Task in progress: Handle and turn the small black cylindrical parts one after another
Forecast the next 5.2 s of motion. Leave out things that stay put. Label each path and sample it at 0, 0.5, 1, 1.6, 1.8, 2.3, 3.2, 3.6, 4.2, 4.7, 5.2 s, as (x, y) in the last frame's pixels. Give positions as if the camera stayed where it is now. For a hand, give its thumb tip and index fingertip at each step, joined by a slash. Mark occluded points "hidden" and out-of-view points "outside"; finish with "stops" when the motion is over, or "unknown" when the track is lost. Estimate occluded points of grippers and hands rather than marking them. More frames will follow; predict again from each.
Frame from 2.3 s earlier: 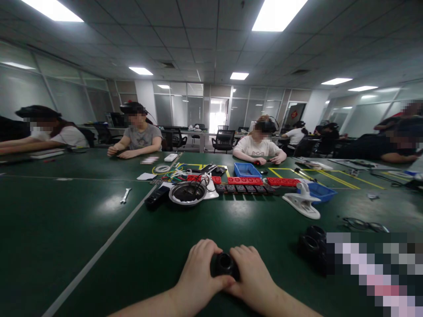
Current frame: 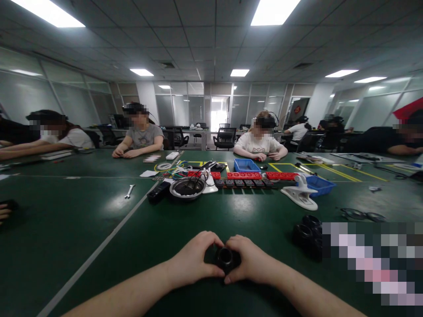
black cylindrical threaded part: (226, 257) (224, 258) (225, 255) (223, 250) (223, 250) (221, 249) (223, 251) (223, 252) (222, 247) stops
black cylindrical ring: (226, 263) (224, 264) (224, 262) (223, 255) (224, 257) (223, 254) (223, 256) (224, 258) (224, 255) stops
left hand: (222, 278)/(224, 251) (220, 270)/(227, 249) (225, 278)/(227, 241) (226, 267)/(219, 245) (224, 267)/(226, 233) (224, 264)/(224, 244) (226, 268)/(222, 243) (218, 266)/(227, 241) (222, 257)/(224, 232) (222, 262)/(217, 244) (218, 261)/(225, 240)
right hand: (224, 286)/(226, 261) (229, 284)/(225, 262) (225, 287)/(221, 255) (217, 273)/(226, 254) (227, 278)/(218, 248) (219, 273)/(227, 252) (215, 276)/(225, 250) (229, 276)/(223, 254) (226, 278)/(220, 246) (219, 271)/(229, 256) (227, 267)/(226, 255)

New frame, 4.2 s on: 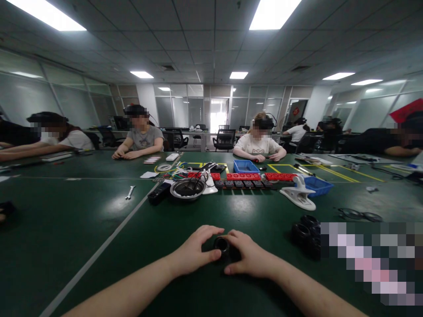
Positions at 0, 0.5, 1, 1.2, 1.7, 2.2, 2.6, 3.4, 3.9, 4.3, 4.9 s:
black cylindrical threaded part: (222, 247) (219, 245) (219, 248) (217, 245) (216, 244) (216, 251) (196, 231) (140, 215) stops
black cylindrical ring: (224, 254) (221, 251) (222, 254) (221, 251) (218, 252) (234, 238) (233, 235) (229, 245) (229, 242) (194, 232) (131, 200)
left hand: (222, 255)/(224, 231) (222, 260)/(217, 244) (218, 259)/(225, 239) (221, 259)/(223, 237) (217, 268)/(218, 237) (223, 266)/(218, 248) (203, 241)/(197, 228) (152, 221)/(139, 213) (233, 256)/(232, 229) (193, 243)/(199, 228) (139, 201)/(139, 192)
right hand: (226, 276)/(220, 246) (219, 270)/(228, 255) (227, 266)/(226, 254) (220, 266)/(228, 256) (224, 243)/(224, 224) (230, 240)/(226, 224) (232, 244)/(229, 222) (236, 232)/(234, 235) (237, 231)/(238, 212) (236, 231)/(234, 216) (234, 229)/(231, 220)

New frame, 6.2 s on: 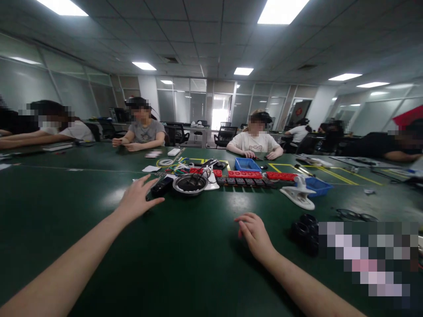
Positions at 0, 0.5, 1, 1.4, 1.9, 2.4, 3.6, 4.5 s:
black cylindrical part with collar: (309, 222) (309, 222) (274, 235) (235, 249) (235, 251) (236, 252) (229, 243) (233, 252)
left hand: (165, 200)/(159, 182) (218, 263)/(219, 229) unknown
right hand: (239, 223)/(239, 239) (288, 192)/(292, 183) unknown

